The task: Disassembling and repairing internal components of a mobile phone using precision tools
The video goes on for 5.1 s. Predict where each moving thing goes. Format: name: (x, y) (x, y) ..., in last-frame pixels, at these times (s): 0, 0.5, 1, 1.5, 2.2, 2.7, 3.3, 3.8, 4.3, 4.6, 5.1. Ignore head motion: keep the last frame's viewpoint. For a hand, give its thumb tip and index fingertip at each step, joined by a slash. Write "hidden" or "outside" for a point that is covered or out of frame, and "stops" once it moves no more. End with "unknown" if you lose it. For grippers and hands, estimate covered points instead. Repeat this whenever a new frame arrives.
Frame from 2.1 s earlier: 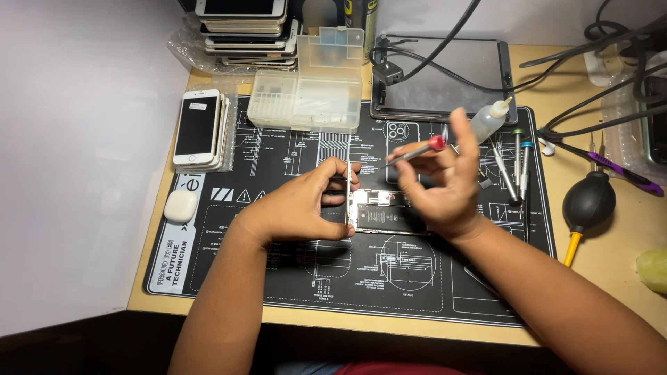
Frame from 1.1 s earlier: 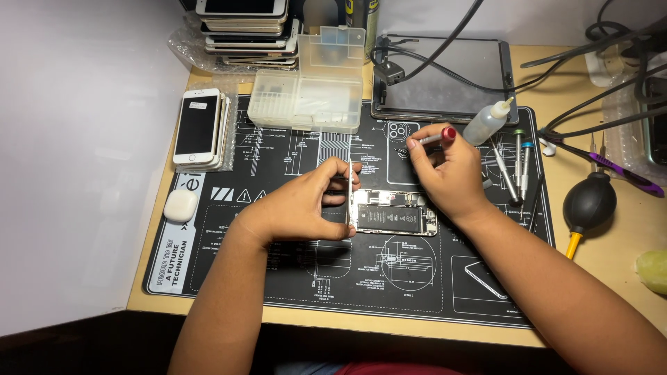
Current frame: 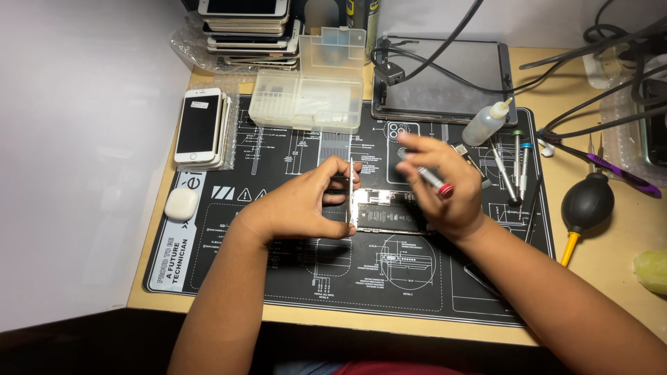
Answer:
red-capped precision screwdriver: (430, 178) (373, 186) (371, 187) (369, 196) (367, 194) (407, 172) (426, 141) (404, 176) (409, 186) (426, 173) (460, 171)
right hand: (396, 163)/(405, 162) (365, 194)/(379, 158) (360, 197)/(371, 166) (356, 208)/(368, 181) (359, 208)/(367, 180) (390, 185)/(435, 143) (416, 148)/(420, 130) (391, 170)/(390, 166) (395, 176)/(390, 169) (408, 163)/(399, 159) (438, 157)/(420, 168)

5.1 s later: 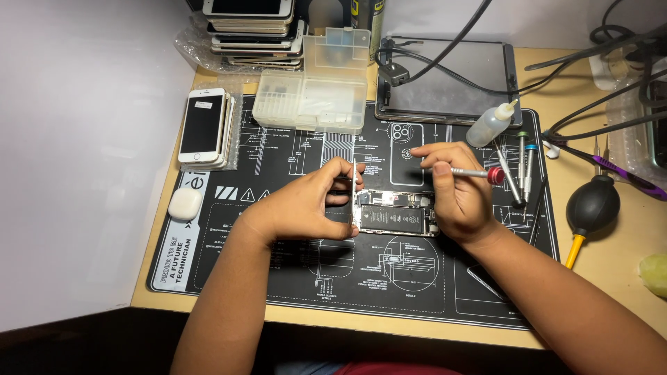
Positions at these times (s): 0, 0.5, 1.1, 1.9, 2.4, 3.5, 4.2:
red-capped precision screwdriver: (465, 173) (383, 214) (386, 213) (433, 135) (400, 136) (384, 173) (389, 180)
small metal connector cover plate: (364, 198) (364, 198) (364, 194) (377, 167) (384, 152) stops
right hand: (443, 159)/(425, 170) (368, 207)/(367, 185) (373, 203)/(373, 196) (419, 145)/(414, 143) (395, 152)/(392, 142) (378, 189)/(376, 198) (377, 195)/(375, 203)

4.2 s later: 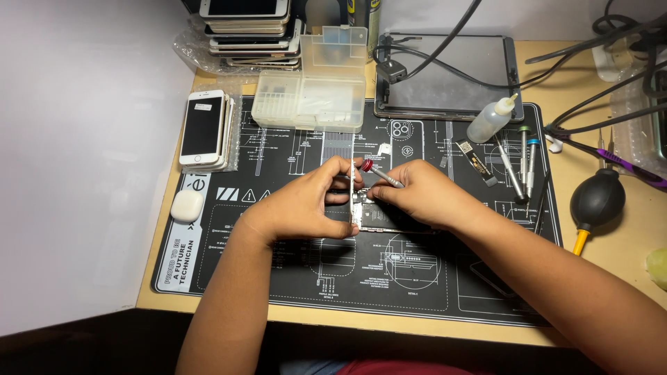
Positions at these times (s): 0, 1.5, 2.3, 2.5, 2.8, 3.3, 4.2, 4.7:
red-capped precision screwdriver: (389, 178) (383, 170) (385, 179) (385, 180) (379, 170) (382, 169) (381, 177) (377, 169)

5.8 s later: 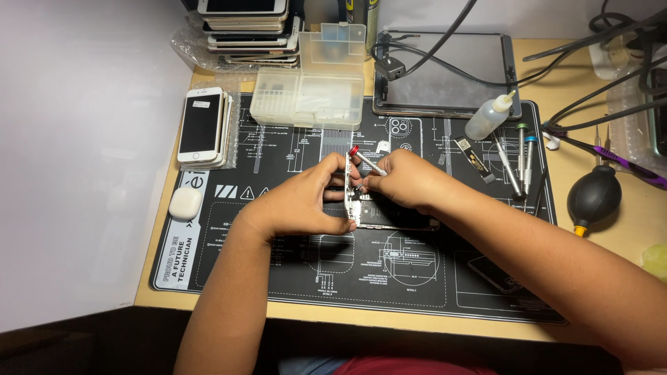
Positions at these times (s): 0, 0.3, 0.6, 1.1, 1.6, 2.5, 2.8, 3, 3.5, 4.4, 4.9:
red-capped precision screwdriver: (373, 166) (371, 166) (370, 166) (407, 162) (450, 179) (462, 176) (472, 175) (474, 172) stops
white phone display assembly: (348, 189) (348, 189) (348, 188) (331, 168) (299, 157) (299, 166) (300, 165) (300, 166) (301, 167) (303, 160) (304, 158)
left hand: (356, 232)/(356, 180) (356, 234)/(356, 181) (355, 233)/(355, 180) (349, 214)/(348, 163) (310, 187)/(317, 161) (300, 161)/(313, 140) (305, 164)/(308, 147) (304, 163)/(309, 146) (302, 158)/(306, 146) (322, 198)/(320, 190) (317, 185)/(309, 191)
right hand: (369, 182)/(379, 195) (368, 181)/(379, 193) (369, 180)/(377, 192) (393, 177)/(397, 182) (437, 181)/(435, 178) (447, 176)/(450, 180) (457, 176)/(461, 181) (459, 175)/(463, 180) (464, 171)/(468, 178) stops

